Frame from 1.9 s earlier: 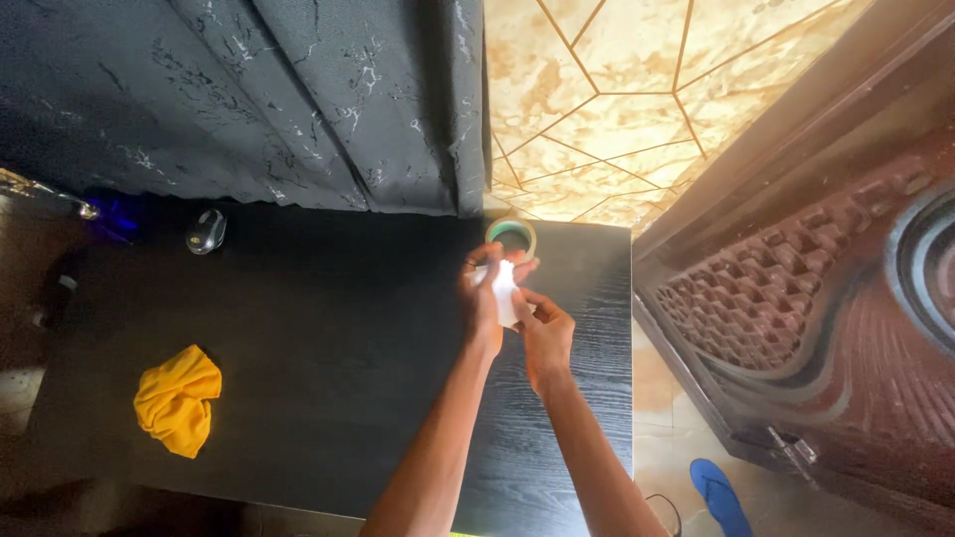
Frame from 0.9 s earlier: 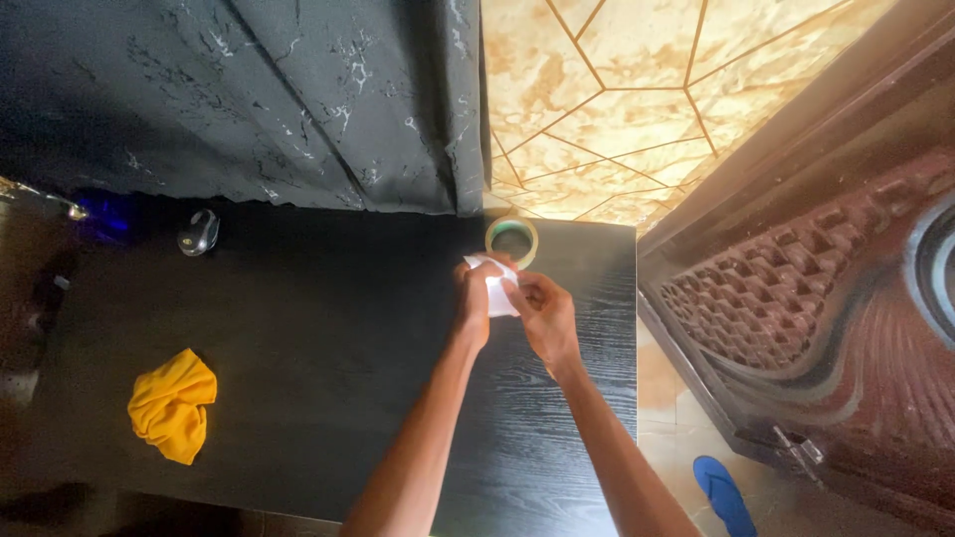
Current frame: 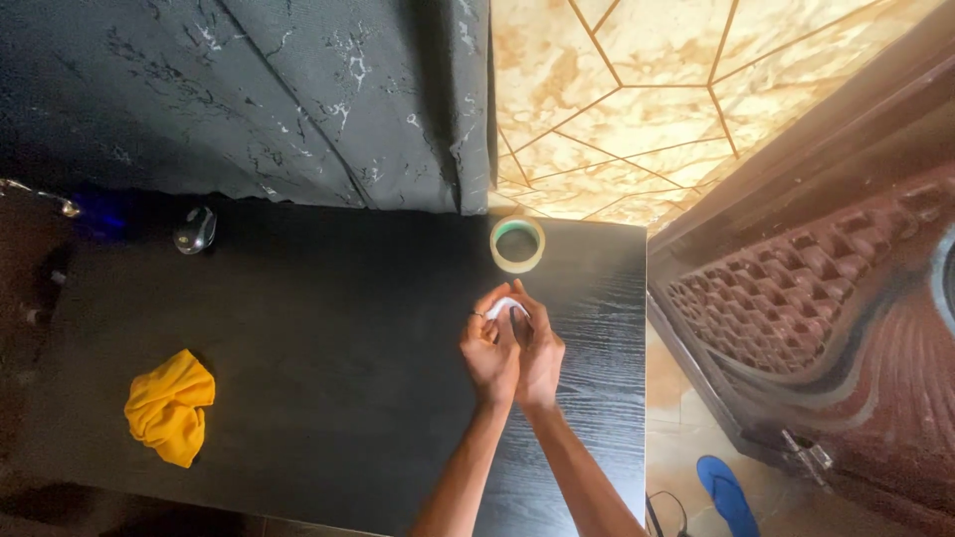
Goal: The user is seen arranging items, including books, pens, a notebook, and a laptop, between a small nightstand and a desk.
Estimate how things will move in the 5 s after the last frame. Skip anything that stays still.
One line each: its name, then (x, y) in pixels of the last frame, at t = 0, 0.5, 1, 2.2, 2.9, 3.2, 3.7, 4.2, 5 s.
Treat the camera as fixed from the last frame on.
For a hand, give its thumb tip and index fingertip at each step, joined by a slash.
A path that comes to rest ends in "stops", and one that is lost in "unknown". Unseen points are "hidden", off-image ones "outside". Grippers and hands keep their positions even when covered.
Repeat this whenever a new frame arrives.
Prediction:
small white paper: (506, 309) (506, 294) (508, 261) (498, 261) (490, 259) (486, 252) (491, 257) (495, 265) (487, 267)
roll of clear tape: (516, 243) (516, 243) (516, 243) (516, 243) (516, 243) (516, 243) (516, 243) (491, 276) (500, 275)
left hand: (508, 311)/(502, 291) (495, 293)/(489, 278) (498, 241)/(500, 233) (488, 243)/(504, 240) (495, 256)/(489, 247) (491, 251)/(485, 243) (493, 257)/(486, 248) (516, 294)/(488, 232) (489, 264)/(485, 234)
right hand: (517, 316)/(519, 296) (522, 303)/(529, 292) (528, 247)/(533, 238) (520, 245)/(524, 243) (498, 245)/(502, 227) (492, 238)/(497, 225) (500, 245)/(499, 230) (511, 251)/(509, 235) (505, 251)/(507, 241)

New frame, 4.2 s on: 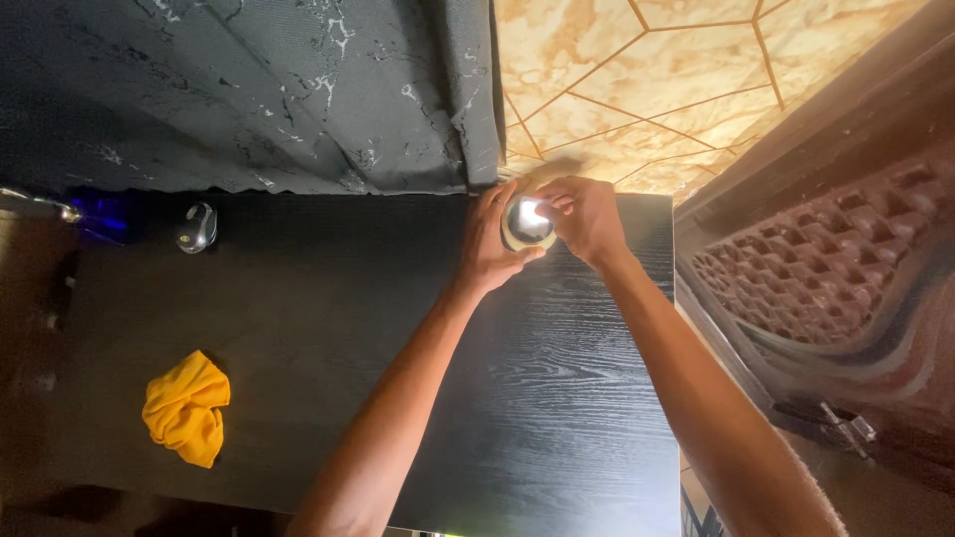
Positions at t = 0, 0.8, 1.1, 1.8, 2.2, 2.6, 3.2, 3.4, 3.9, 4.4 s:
small white paper: (531, 213) (527, 214) (528, 218) (479, 223) (500, 223) (523, 209) (543, 209) stops
roll of clear tape: (528, 224) (531, 227) (531, 227) (518, 210) (536, 203) (538, 201) (548, 206) stops
left hand: (544, 248)/(515, 185) (518, 217)/(512, 186) (519, 204)/(523, 197) (470, 220)/(469, 201) (492, 211)/(491, 200) (509, 204)/(510, 199) (508, 209)/(521, 204) (509, 203)/(523, 205) (518, 199)/(514, 208) (517, 208)/(513, 203)
right hand: (540, 203)/(538, 187) (536, 201)/(538, 192) (535, 202)/(537, 197) (511, 236)/(513, 177) (525, 226)/(552, 163) (531, 235)/(554, 160) (543, 241)/(565, 168) (541, 244)/(560, 171) (534, 243)/(553, 175) (531, 240)/(565, 183)

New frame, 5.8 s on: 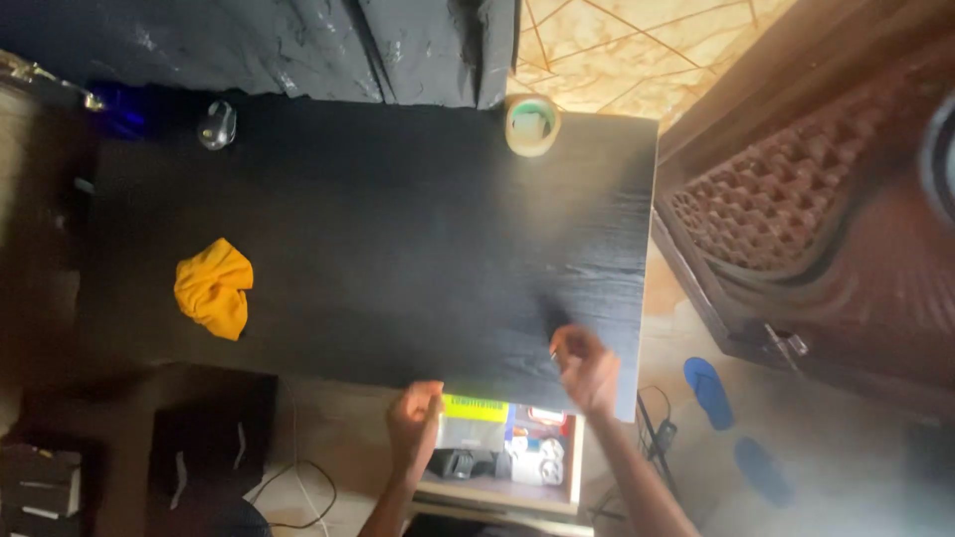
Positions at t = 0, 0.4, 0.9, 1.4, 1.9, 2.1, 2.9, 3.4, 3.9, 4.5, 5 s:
yellow and grey book: (473, 421) (473, 421) (466, 420) (473, 484) (473, 484) (473, 484) hidden hidden hidden hidden hidden
light wooden desk drawer: (500, 459) (500, 459) (500, 459) (499, 427) (489, 439) (492, 453) (487, 435) (476, 432) (452, 432) hidden hidden
left hand: (439, 391)/(440, 383) (456, 467)/(456, 449) (466, 434)/(458, 402) (457, 458)/(425, 436) (437, 470)/(428, 475) (433, 494)/(399, 497) (425, 442)/(390, 436) (410, 421)/(399, 416) (355, 417)/(355, 419) (263, 509)/(275, 497) outside
right hand: (570, 347)/(563, 333) (529, 425)/(533, 411) (486, 424)/(512, 398) (509, 472)/(516, 478) (519, 493)/(529, 483) (523, 487)/(548, 495) (529, 449)/(557, 455) (520, 439)/(520, 437) (509, 445)/(507, 434) (334, 504)/(334, 491) outside

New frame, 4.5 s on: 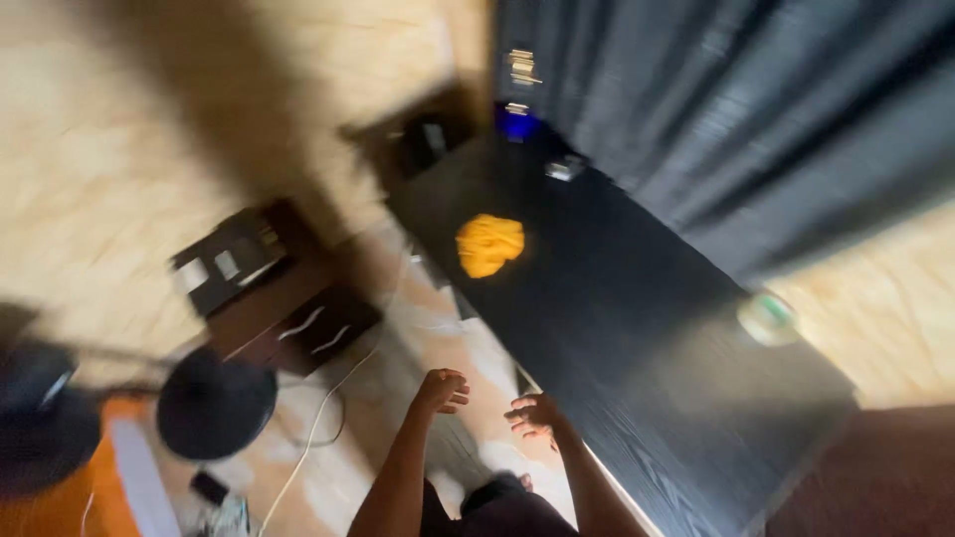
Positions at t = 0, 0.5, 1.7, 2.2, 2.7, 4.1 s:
left hand: (463, 380)/(466, 379) (334, 392)/(334, 390) (189, 261)/(210, 247) (182, 245)/(212, 232) (242, 261)/(260, 263) (269, 285)/(256, 284)
right hand: (510, 413)/(504, 406) (375, 392)/(383, 383) (216, 257)/(218, 259) (226, 255)/(229, 254) (249, 273)/(251, 280) (295, 260)/(299, 256)

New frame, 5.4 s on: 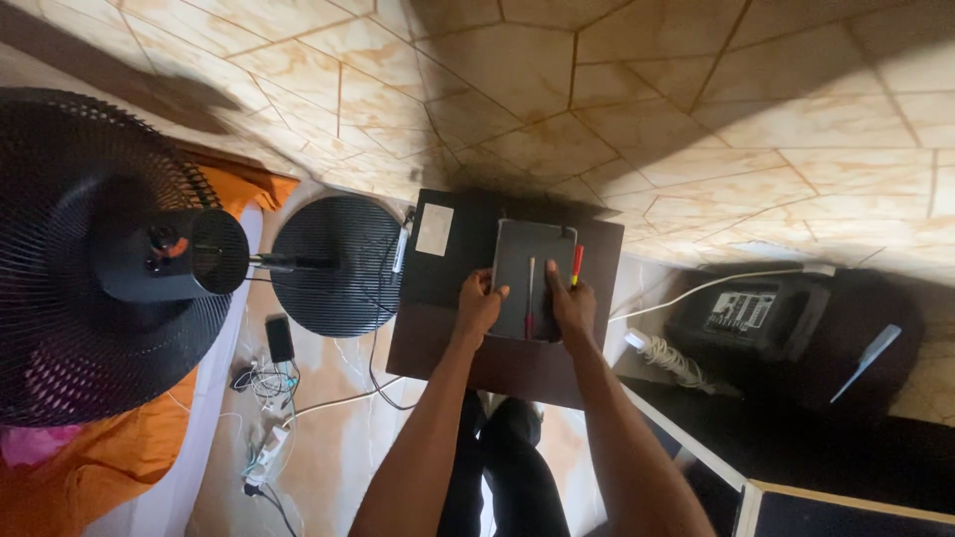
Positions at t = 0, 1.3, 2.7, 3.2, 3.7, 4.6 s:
dark notebook with colored tabs: (533, 280) (528, 370) outside outside outside outside
pen with red cap: (531, 297) (512, 358) outside outside outside outside
left hand: (506, 286)/(499, 273) (492, 334)/(486, 339) outside outside outside outside
right hand: (547, 265)/(554, 295) (578, 320)/(570, 327) outside outside outside outside

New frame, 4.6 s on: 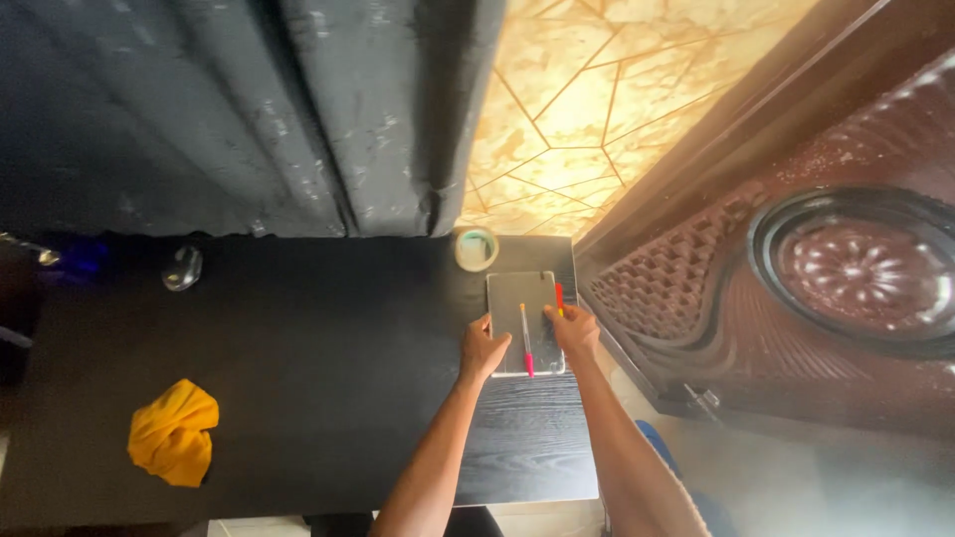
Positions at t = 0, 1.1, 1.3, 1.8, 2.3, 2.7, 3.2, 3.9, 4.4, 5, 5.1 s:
light wooden desk drawer: hidden hidden hidden hidden hidden (506, 382) (524, 400) (558, 427) (554, 437) stops
dark notebook with colored tabs: (525, 322) (552, 259) (560, 272) (629, 216) stops
pen with red cap: (527, 340) (545, 288) (550, 294) (526, 361) (504, 417) (500, 410) (501, 416) (512, 474) (506, 494) (512, 455) hidden
left hand: (506, 334)/(506, 326) (514, 307)/(513, 274) (518, 314)/(518, 286) (505, 359)/(503, 335) (497, 404)/(498, 404) (491, 412)/(493, 405) (489, 420)/(492, 417) (498, 459)/(502, 460) (495, 474)/(503, 480) (511, 466)/(508, 462) (510, 464)/(505, 453)
right hand: (547, 307)/(560, 307) (545, 280)/(579, 257) (541, 310)/(559, 306) (537, 374)/(541, 363) (518, 419)/(519, 416) (508, 409)/(507, 395) (513, 426)/(499, 398) (521, 486)/(520, 484) (513, 512)/(519, 519) (555, 479)/(549, 481) (562, 467)/(556, 469)

